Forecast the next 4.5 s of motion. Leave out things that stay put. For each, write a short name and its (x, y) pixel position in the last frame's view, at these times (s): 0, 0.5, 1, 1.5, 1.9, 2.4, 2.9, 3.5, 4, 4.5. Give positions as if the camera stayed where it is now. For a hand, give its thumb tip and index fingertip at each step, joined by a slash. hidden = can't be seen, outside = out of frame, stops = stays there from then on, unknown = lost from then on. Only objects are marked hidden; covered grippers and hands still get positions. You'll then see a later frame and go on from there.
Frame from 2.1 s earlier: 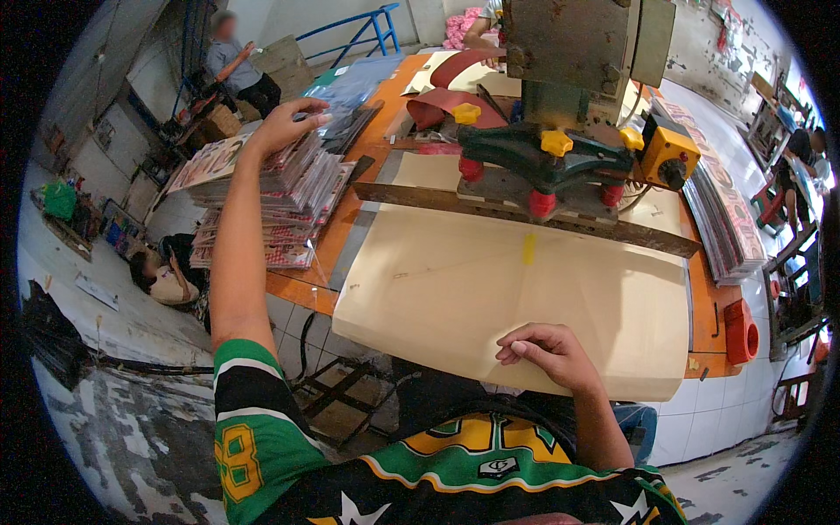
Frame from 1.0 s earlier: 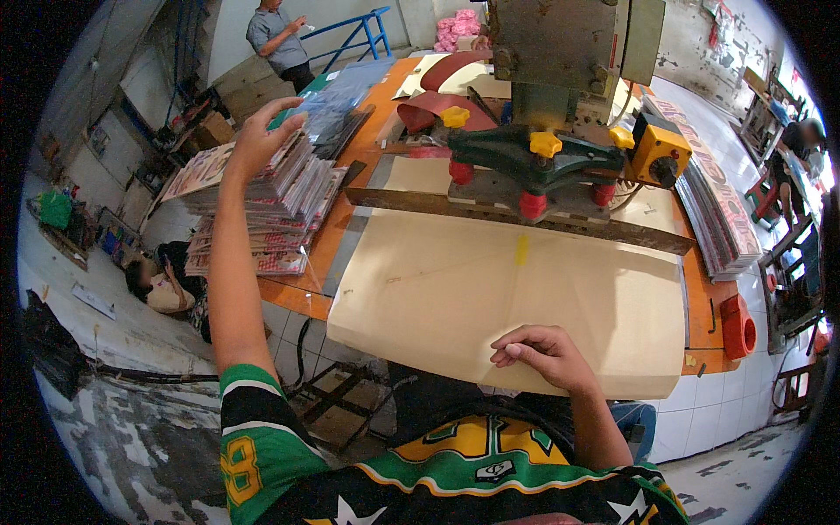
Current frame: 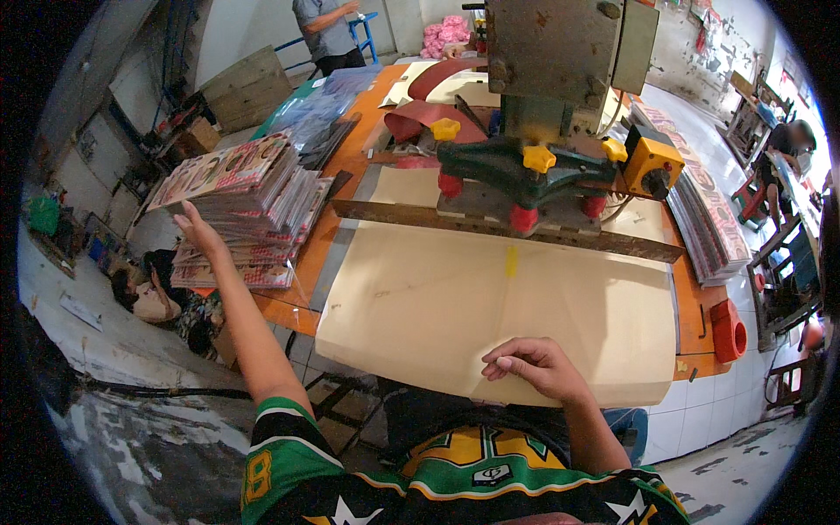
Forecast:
long printed food-advert strip in plastic sleeve: (700, 177) (700, 177) (700, 177) (700, 177) (700, 177) (700, 177) (702, 175) (703, 173) (702, 170) (765, 222)
left hand: (184, 199)/(172, 214) (203, 225)/(186, 227) (252, 314)/(215, 287) (408, 325)/(410, 311) (437, 325)/(438, 312) (454, 324)/(456, 309) (456, 315)/(454, 307) (455, 318)/(454, 309) (453, 322)/(455, 313) (455, 326)/(459, 314)
right hand: (502, 361)/(488, 360) (504, 358)/(491, 360) (502, 366)/(487, 365) (520, 382)/(509, 377) (634, 343)/(625, 326) (743, 246)/(752, 244) (745, 242)/(750, 250) (758, 225)/(758, 234) (752, 232)/(749, 230) (807, 305)/(807, 298)

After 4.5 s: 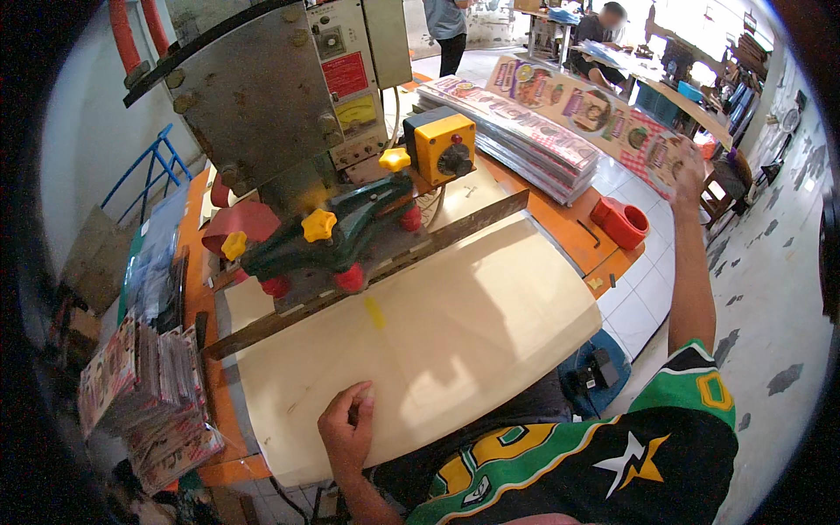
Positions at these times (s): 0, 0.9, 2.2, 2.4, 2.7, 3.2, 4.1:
long printed food-advert strip in plastic sleeve: (593, 113) (560, 304) (419, 360) (424, 361) (417, 349) (406, 347) (403, 346)
left hand: (369, 399)/(365, 387) (364, 414)/(359, 365) (228, 388)/(238, 390) (234, 393)/(240, 388) (250, 418)/(230, 396) (255, 414)/(250, 398) (250, 406)/(241, 414)
right hand: (683, 144)/(678, 139) (709, 234)/(701, 229) (531, 246)/(520, 256) (532, 253)/(519, 261) (544, 266)/(538, 246) (531, 270)/(527, 258) (532, 272)/(529, 260)

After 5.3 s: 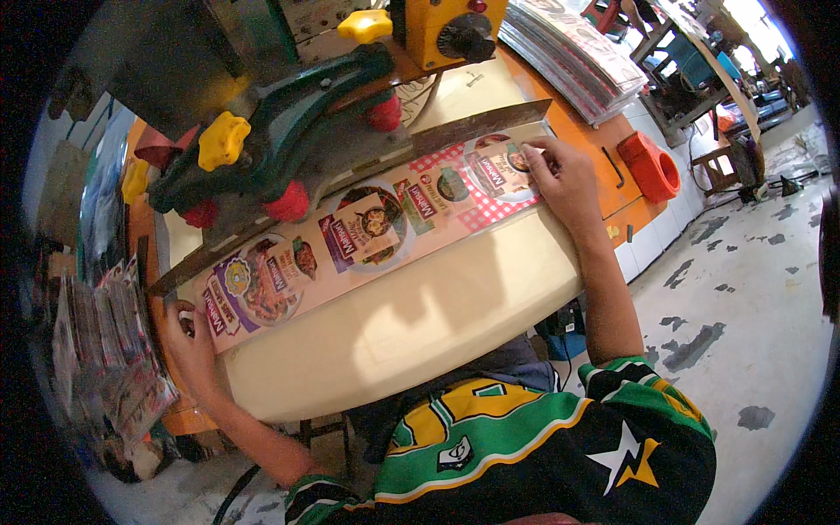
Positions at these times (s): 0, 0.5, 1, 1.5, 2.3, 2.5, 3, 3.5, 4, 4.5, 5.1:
long printed food-advert strip in plastic sleeve: (370, 227) (369, 229) (371, 230) (354, 238) (349, 234) (348, 234) (353, 232) (380, 222) stops
left hand: (193, 303)/(189, 304) (202, 311)/(201, 295) (201, 309)/(198, 293) (204, 307)/(200, 291) (210, 302)/(208, 288) (210, 300)/(208, 286) (214, 300)/(213, 290) (212, 300)/(208, 287) (212, 301)/(212, 291) (212, 306)/(210, 288) (213, 308)/(212, 296)
right hand: (531, 149)/(533, 141) (515, 160)/(516, 143) (516, 162)/(517, 146) (523, 159)/(522, 144) (527, 150)/(525, 141) (529, 148)/(526, 139) (531, 150)/(532, 141) (525, 152)/(527, 139) (524, 157)/(522, 143) (532, 150)/(532, 140) (524, 158)/(521, 146)

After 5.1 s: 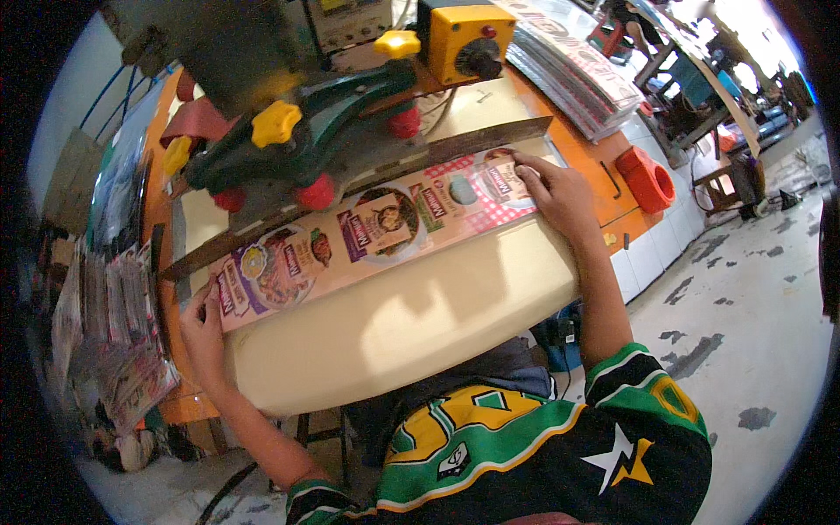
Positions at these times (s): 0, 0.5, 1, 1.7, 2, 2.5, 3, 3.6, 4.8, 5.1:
long printed food-advert strip in plastic sleeve: (382, 223) (376, 227) (372, 232) (364, 234) (371, 230) (384, 226) (379, 227) stops
left hand: (214, 292)/(212, 281) (216, 290)/(215, 283) (217, 290)/(217, 285) (220, 290)/(220, 283) (220, 293)/(218, 283) (221, 306)/(219, 294) stops

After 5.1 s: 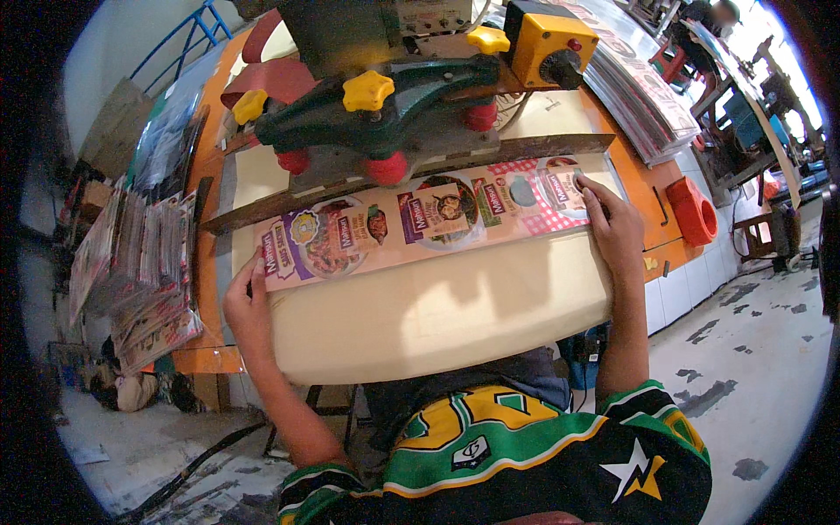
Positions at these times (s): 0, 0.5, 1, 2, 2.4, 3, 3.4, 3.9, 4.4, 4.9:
left hand: (259, 264)/(256, 254) (258, 263)/(257, 252) (259, 265)/(256, 252) (258, 266)/(256, 252) (258, 266)/(257, 252) (259, 266)/(257, 252) (258, 267)/(257, 252) (266, 259)/(258, 241) (272, 251)/(257, 230) (272, 251)/(258, 232)

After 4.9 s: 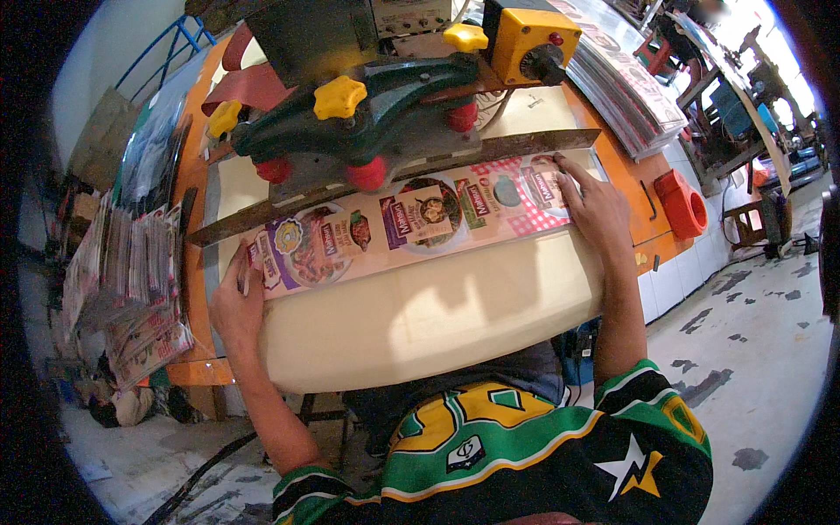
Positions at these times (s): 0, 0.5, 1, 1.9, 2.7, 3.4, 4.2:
long printed food-advert strip in plastic sleeve: (416, 215) (417, 215) (418, 215) (396, 195) (409, 210) stops
left hand: (259, 261)/(244, 241) (258, 261)/(243, 242) (250, 265)/(240, 250) (221, 293)/(186, 259) (239, 277)/(219, 254) (253, 275)/(231, 253) (250, 280)/(230, 257)
right hand: (563, 179)/(563, 161) (563, 177)/(561, 164) (566, 179)/(568, 163) (607, 170)/(597, 140) (595, 168)/(582, 153) (593, 172)/(574, 171) (599, 174)/(578, 175)

